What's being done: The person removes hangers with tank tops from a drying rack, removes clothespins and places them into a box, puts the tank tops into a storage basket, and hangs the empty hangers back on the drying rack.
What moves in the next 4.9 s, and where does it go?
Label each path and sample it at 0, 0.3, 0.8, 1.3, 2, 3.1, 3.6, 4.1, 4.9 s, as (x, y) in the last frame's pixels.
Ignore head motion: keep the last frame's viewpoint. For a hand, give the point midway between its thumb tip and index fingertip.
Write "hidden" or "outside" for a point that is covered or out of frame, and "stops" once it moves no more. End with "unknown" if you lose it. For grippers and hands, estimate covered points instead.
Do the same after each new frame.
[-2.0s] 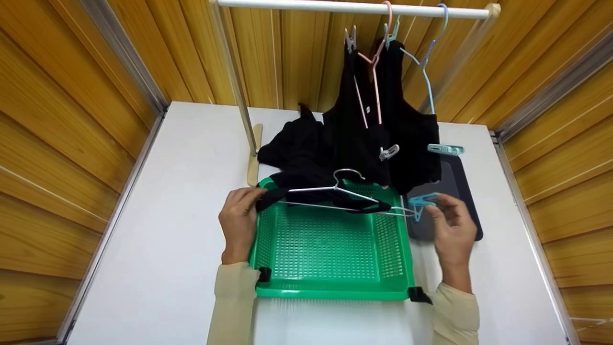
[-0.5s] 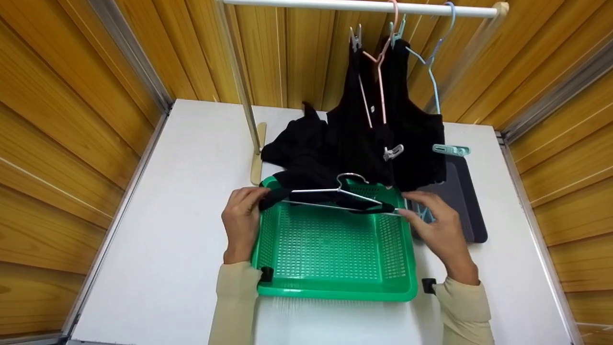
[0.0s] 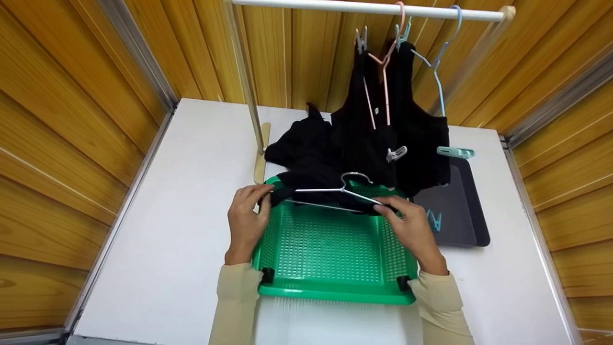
left hand: (275, 192) (284, 196) (270, 188) (262, 187) (255, 187) (274, 191) (282, 209) (284, 211) (272, 205)
right hand: (379, 209) (380, 208) (388, 206) (397, 204) (397, 204) (396, 202) (393, 202) (385, 203) (393, 204)

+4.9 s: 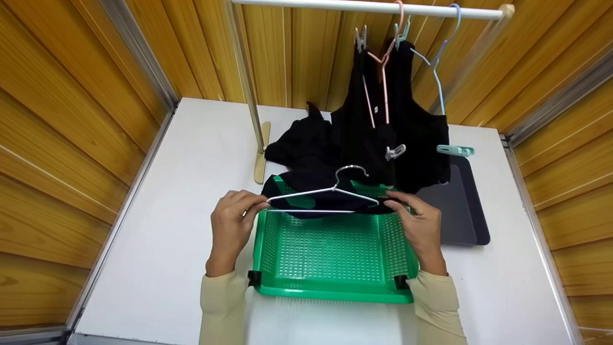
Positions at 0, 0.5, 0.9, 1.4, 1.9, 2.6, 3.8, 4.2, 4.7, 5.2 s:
white wire hanger: (332, 196) (328, 196) (321, 195) (310, 193) (289, 187) (269, 163) (260, 139) stops
dark navy tank top: (316, 180) (317, 180) (317, 180) (320, 179) (319, 179) (322, 183) (311, 184) (311, 184) (307, 163) (303, 189)
left hand: (272, 204) (267, 205) (260, 205) (251, 205) (231, 206) (217, 199) (220, 190) stops
right hand: (393, 202) (400, 200) (404, 198) (410, 194) (411, 194) (392, 206) (332, 182) (333, 175) (336, 147) (333, 168)

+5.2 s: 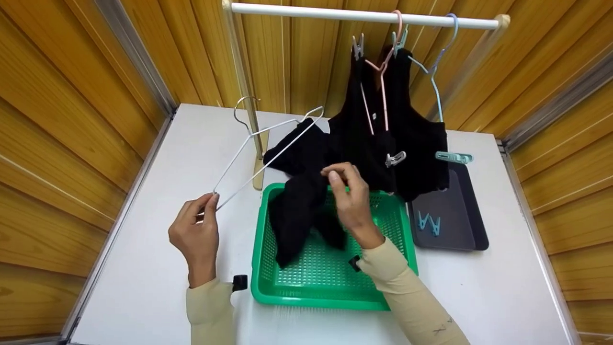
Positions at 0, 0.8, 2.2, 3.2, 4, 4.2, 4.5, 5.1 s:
white wire hanger: (259, 147) (257, 150) (259, 147) (250, 128) (251, 106) (253, 103) (258, 88) (259, 70)
dark navy tank top: (303, 196) (303, 210) (307, 221) (316, 215) (312, 243) stops
left hand: (219, 197) (216, 201) (219, 199) (214, 188) (218, 171) (221, 167) (226, 155) (230, 139)
right hand: (332, 175) (319, 170) (312, 184) (331, 169) (312, 221) (311, 228) (312, 234) (314, 239)

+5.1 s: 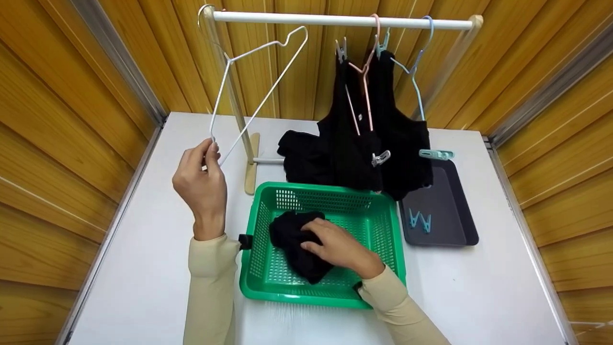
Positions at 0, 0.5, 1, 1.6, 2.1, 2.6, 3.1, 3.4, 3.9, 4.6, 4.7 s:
dark navy tank top: (298, 244) (298, 244) (299, 241) (285, 228) stops
left hand: (217, 144) (222, 140) (225, 138) (219, 142) (267, 138) (334, 144) (373, 159) (378, 163) (382, 168) (386, 170) (388, 169)
right hand: (306, 241) (309, 241) (307, 258) (308, 280) (308, 279) (333, 251) (375, 228) (388, 223) (405, 226) stops

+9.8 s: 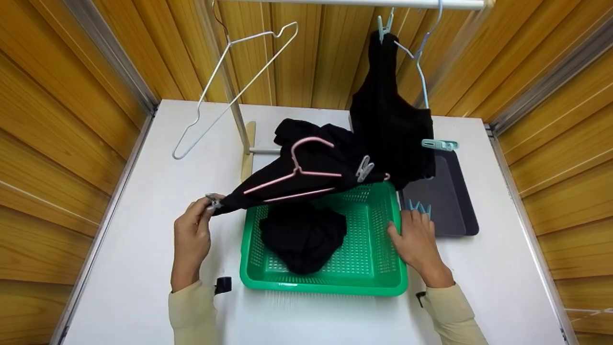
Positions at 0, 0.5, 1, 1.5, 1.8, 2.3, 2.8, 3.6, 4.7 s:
pink hanger: (299, 179) (314, 191) (331, 198) (333, 191) (335, 190) (338, 191) stops
black tank top: (305, 167) (306, 174) (313, 177) (315, 174) stops
gray clothespin: (364, 169) (376, 187) (387, 200) (389, 196) (391, 195) (393, 195) (392, 198) (393, 201) (422, 195)
gray clothespin: (214, 202) (228, 204) (246, 206) (253, 203) (255, 201) (257, 200) (257, 200) (257, 194) (258, 194)
left hand: (222, 205) (235, 208) (252, 209) (258, 202) stops
right hand: (400, 223) (400, 224) (401, 221) (401, 220) (401, 220) (407, 203) (401, 198) (401, 206) (435, 196)

